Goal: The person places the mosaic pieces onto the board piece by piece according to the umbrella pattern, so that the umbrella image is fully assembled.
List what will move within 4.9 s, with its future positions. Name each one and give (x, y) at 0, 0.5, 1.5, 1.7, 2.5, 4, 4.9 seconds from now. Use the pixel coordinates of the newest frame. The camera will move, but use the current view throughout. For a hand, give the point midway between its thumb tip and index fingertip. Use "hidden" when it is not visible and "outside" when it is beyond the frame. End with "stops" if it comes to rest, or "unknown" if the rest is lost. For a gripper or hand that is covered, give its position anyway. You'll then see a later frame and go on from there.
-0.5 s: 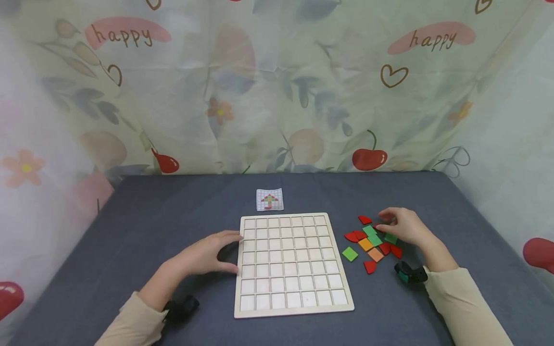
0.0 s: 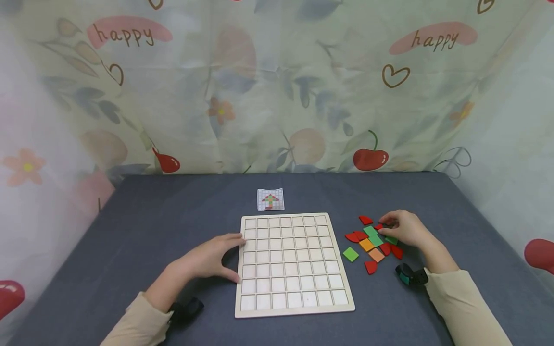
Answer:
red triangle tile: (378, 227) (375, 222) (318, 227) (307, 227) (286, 231) stops
right hand: (375, 226) (370, 221) (317, 226) (307, 226) (285, 229) (328, 216) (347, 236)

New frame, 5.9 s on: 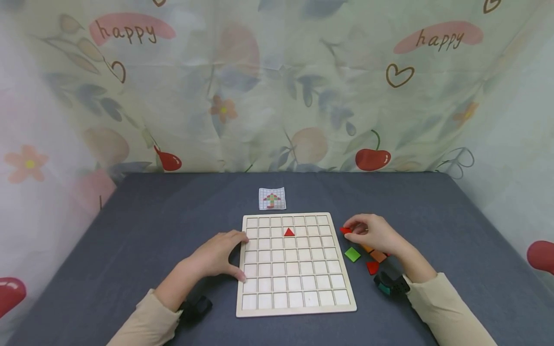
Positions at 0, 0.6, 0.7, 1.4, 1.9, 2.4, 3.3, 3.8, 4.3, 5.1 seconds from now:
red quarter-circle tile: (346, 231) (339, 228) (338, 228) (326, 229) (318, 233) (306, 238) (301, 242) stops
right hand: (342, 231) (337, 228) (335, 227) (323, 228) (318, 231) (307, 235) (302, 238) (306, 234) (342, 221) (355, 234)

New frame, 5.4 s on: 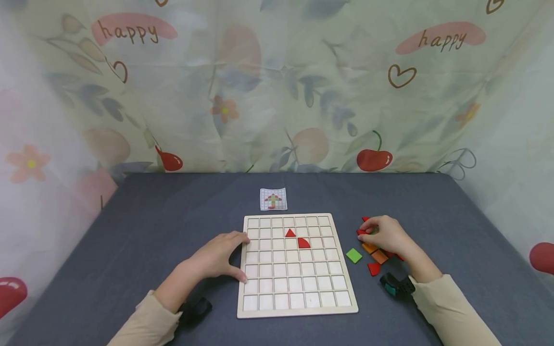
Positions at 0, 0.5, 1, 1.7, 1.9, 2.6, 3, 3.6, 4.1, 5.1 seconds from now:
red quarter-circle tile: (362, 233) (354, 227) (344, 230) (327, 241) (324, 243) (319, 250) (319, 253) stops
right hand: (356, 233) (348, 227) (338, 230) (321, 241) (318, 243) (314, 251) (313, 251) (322, 242) (347, 239) (353, 252)

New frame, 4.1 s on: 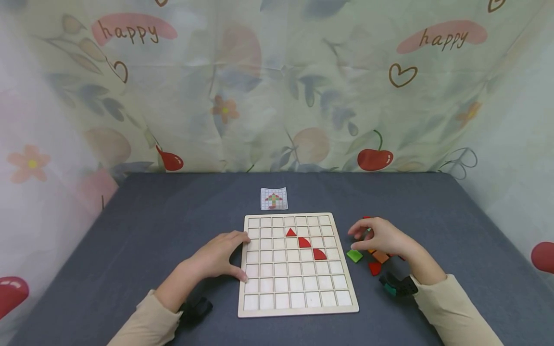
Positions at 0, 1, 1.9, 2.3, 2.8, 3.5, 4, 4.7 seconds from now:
lime green square tile: (355, 255) (354, 254) (340, 239) (327, 237) (309, 238) (295, 242) stops
right hand: (348, 239) (354, 252) (341, 238) (329, 236) (311, 238) (296, 240) (293, 241) (318, 226)

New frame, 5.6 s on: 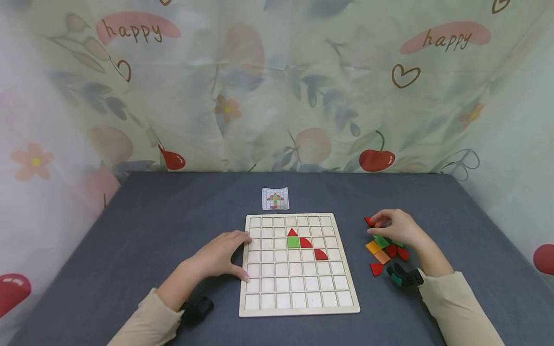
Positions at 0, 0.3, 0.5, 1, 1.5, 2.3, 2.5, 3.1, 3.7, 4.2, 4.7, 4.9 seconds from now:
green square tile: (375, 232) (375, 231) (375, 231) (374, 231) (373, 229) (351, 228) (347, 229) (329, 238) (316, 246) (309, 251) stops
right hand: (365, 227) (366, 230) (366, 231) (367, 231) (365, 227) (346, 226) (342, 228) (325, 237) (313, 245) (307, 250) stops

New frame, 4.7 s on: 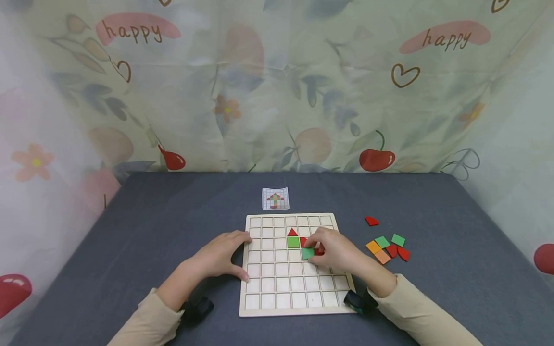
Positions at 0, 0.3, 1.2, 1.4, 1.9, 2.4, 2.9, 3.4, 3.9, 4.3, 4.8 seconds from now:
orange square tile: (373, 247) (373, 247) (373, 247) (373, 247) (372, 246) (366, 240) (348, 237) (332, 239) (318, 242) (307, 246) (298, 253)
right hand: (306, 252) (306, 252) (357, 237) (364, 242) (365, 246) (359, 239) (342, 236) (326, 237) (314, 243) (304, 246) (297, 252)

